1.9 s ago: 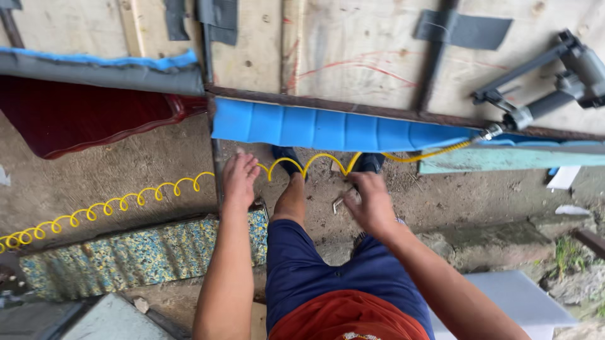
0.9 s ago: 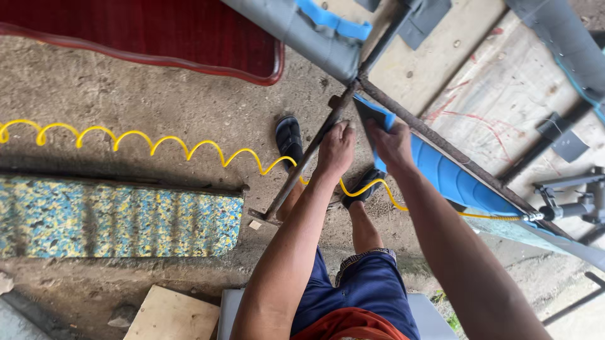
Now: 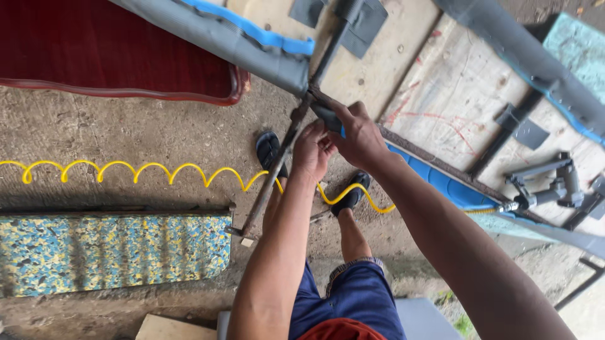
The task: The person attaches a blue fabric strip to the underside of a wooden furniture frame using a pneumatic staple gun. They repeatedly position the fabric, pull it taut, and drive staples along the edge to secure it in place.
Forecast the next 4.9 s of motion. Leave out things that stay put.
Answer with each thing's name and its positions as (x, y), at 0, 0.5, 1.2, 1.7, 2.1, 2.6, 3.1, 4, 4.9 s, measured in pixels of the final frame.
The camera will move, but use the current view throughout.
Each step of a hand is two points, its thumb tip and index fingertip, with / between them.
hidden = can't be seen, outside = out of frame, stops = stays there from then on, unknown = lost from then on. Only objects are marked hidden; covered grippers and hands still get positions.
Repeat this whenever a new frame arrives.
blue and grey fabric strip: (449, 187) (442, 175) (448, 182) (442, 175) (419, 158) (405, 137) (407, 179) (418, 157) (406, 153)
left hand: (319, 121)/(325, 119) (326, 119)/(332, 117) (327, 120)/(336, 120) (325, 118)/(334, 121) (318, 123)/(319, 118) (317, 113)/(305, 108) (307, 104)/(301, 102) (309, 120)/(296, 113) (324, 106)/(315, 94)
right hand: (333, 139)/(333, 103) (332, 124)/(331, 118) (329, 140)/(322, 121) (324, 141)/(325, 123) (335, 127)/(337, 115) (326, 124)/(337, 118) (313, 129)/(324, 125) (327, 113)/(339, 99) (334, 97)/(338, 89)

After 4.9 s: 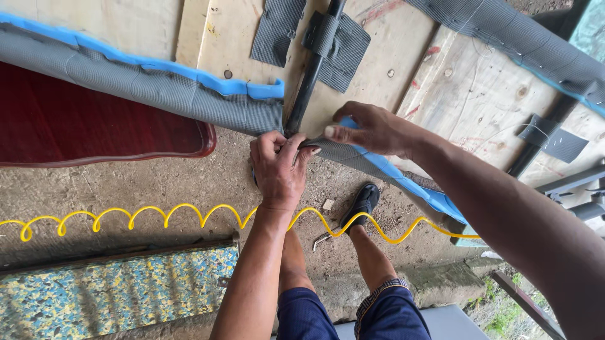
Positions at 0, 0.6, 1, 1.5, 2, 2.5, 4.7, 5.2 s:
blue and grey fabric strip: (425, 194) (345, 155) (372, 170) (436, 181) (438, 189) (317, 172) (371, 162) (404, 205)
left hand: (316, 149)/(304, 136) (318, 150)/(309, 140) (311, 140)/(305, 137) (311, 145)/(307, 141) (302, 123)/(314, 109) (309, 106)/(324, 93) (297, 134)/(266, 117) (281, 126)/(270, 120)
right hand: (328, 136)/(334, 122) (334, 133)/(329, 123) (323, 132)/(318, 108) (323, 133)/(326, 128) (329, 130)/(334, 128) (315, 151)/(322, 148) (460, 162)/(467, 146) (554, 185)/(569, 202)

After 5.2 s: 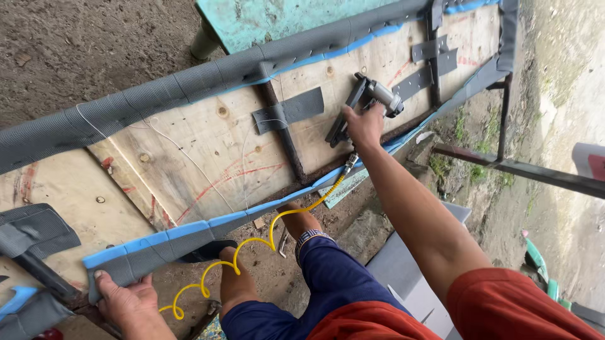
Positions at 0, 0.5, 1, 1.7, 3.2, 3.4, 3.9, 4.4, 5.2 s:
pneumatic staple gun: (367, 104) (369, 101) (371, 98) (398, 111) (101, 310) (100, 312) (96, 315) (96, 311) (139, 234)
blue and grey fabric strip: (274, 204) (269, 205) (272, 198) (253, 212) (196, 299) (189, 313) (197, 304) (198, 303) (176, 262)
yellow coiled air hose: (236, 260) (236, 260) (236, 260) (177, 307) outside outside outside outside outside
left hand: (99, 272)/(98, 265) (105, 267)/(107, 266) (108, 265)/(110, 270) (122, 255)/(124, 252) (114, 278)/(122, 279) (112, 292)/(104, 292) (132, 289)/(108, 284) (135, 285)/(108, 282) (179, 292)/(170, 283)
right hand: (344, 108)/(369, 106) (344, 96)/(377, 100) (382, 117)/(388, 119) (391, 117)/(388, 104) (115, 309)/(97, 302) (114, 312)/(97, 302) (108, 316)/(91, 301) (110, 306)/(97, 300) (158, 241)/(138, 215)

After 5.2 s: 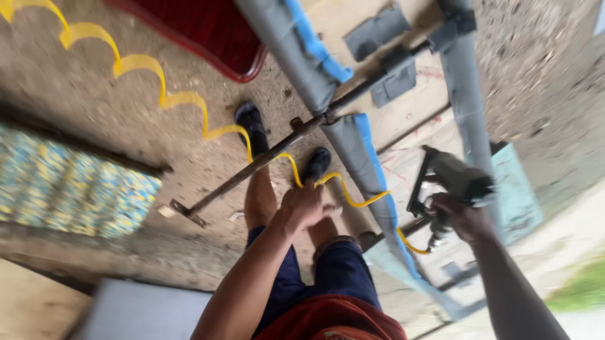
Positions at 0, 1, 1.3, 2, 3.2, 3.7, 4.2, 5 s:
pneumatic staple gun: (452, 189) (444, 212) (438, 209) (429, 207) (442, 208) stops
blue and grey fabric strip: (380, 203) (413, 181) (394, 177) (406, 177) (388, 193) (415, 215) (402, 205) (387, 203)
yellow coiled air hose: (203, 127) (308, 99) (328, 122) (252, 74) (360, 180) (394, 165) (400, 176) (400, 176)
left hand: (336, 210)/(316, 190) (383, 159)/(401, 142) (369, 175)/(375, 170) (388, 153)/(404, 141) (394, 177)/(394, 168) (433, 155)/(437, 148) (403, 203)/(416, 195) (395, 184)/(406, 176)
right hand: (435, 199)/(437, 172) (448, 215)/(450, 204) (445, 212)/(439, 207) (440, 213)/(430, 207) (375, 182)/(373, 177) (401, 212)/(417, 220) (368, 182)/(369, 176) (372, 192)/(369, 191)

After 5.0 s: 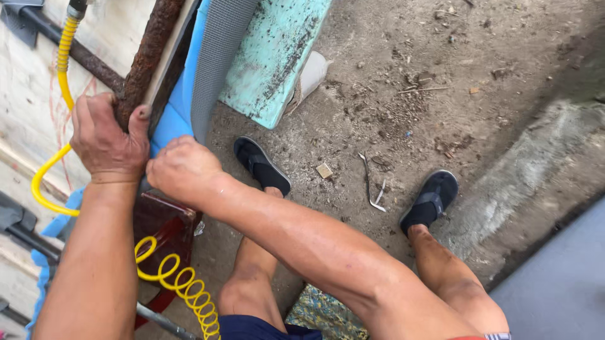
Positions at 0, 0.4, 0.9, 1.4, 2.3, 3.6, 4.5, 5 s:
pneumatic staple gun: (78, 7) (78, 7) (78, 7) (78, 7) (78, 7) (78, 7) (78, 7) outside
blue and grey fabric strip: (184, 113) (170, 123) (122, 148) (103, 167) (51, 153) (75, 168) (73, 153) (80, 136)
yellow coiled air hose: (142, 250) (142, 250) (142, 250) (142, 250) (142, 250) (42, 305) outside outside
left hand: (140, 121)/(112, 114) (126, 136)/(92, 135) (96, 128)/(92, 123) outside (64, 168)/(55, 145) (66, 204)/(91, 185) (102, 163)/(100, 173) (98, 154)/(94, 165)
right hand: (164, 179)/(169, 179) (170, 173)/(176, 170) (144, 186)/(139, 178) (123, 171)/(110, 158) (85, 152)/(77, 144) (93, 162)/(86, 148) (90, 148)/(78, 137) outside

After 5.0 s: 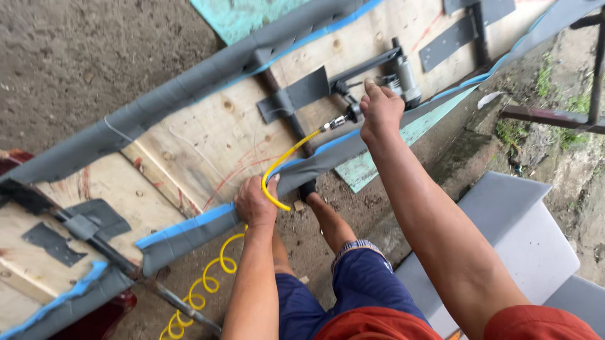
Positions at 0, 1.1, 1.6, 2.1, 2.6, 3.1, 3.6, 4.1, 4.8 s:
pneumatic staple gun: (383, 81) (376, 79) (429, 97) (340, 204) (330, 191) (327, 181) (331, 181) (314, 189) (319, 185)
blue and grey fabric strip: (302, 168) (302, 168) (301, 172) (298, 171) (292, 170) (288, 172) (289, 174) (281, 174) (279, 175)
yellow coiled air hose: (227, 257) (237, 263) (215, 287) (207, 301) (185, 302) (177, 312) (173, 322) (163, 329) (156, 328)
left hand: (275, 176)/(263, 183) (278, 177)/(265, 185) (278, 180)/(268, 185) (278, 177)/(270, 182) (281, 175)/(272, 178) (282, 178)/(273, 180) (267, 188)/(263, 187) (264, 183)/(261, 182) (268, 183)/(264, 182)
right hand: (368, 80)/(369, 82) (377, 79)/(380, 82) (424, 95)/(415, 90) (317, 223)/(314, 206) (307, 205)/(306, 196) (302, 198)/(304, 193) (305, 198)/(309, 194) (287, 209)/(288, 200) (292, 207)/(292, 200)

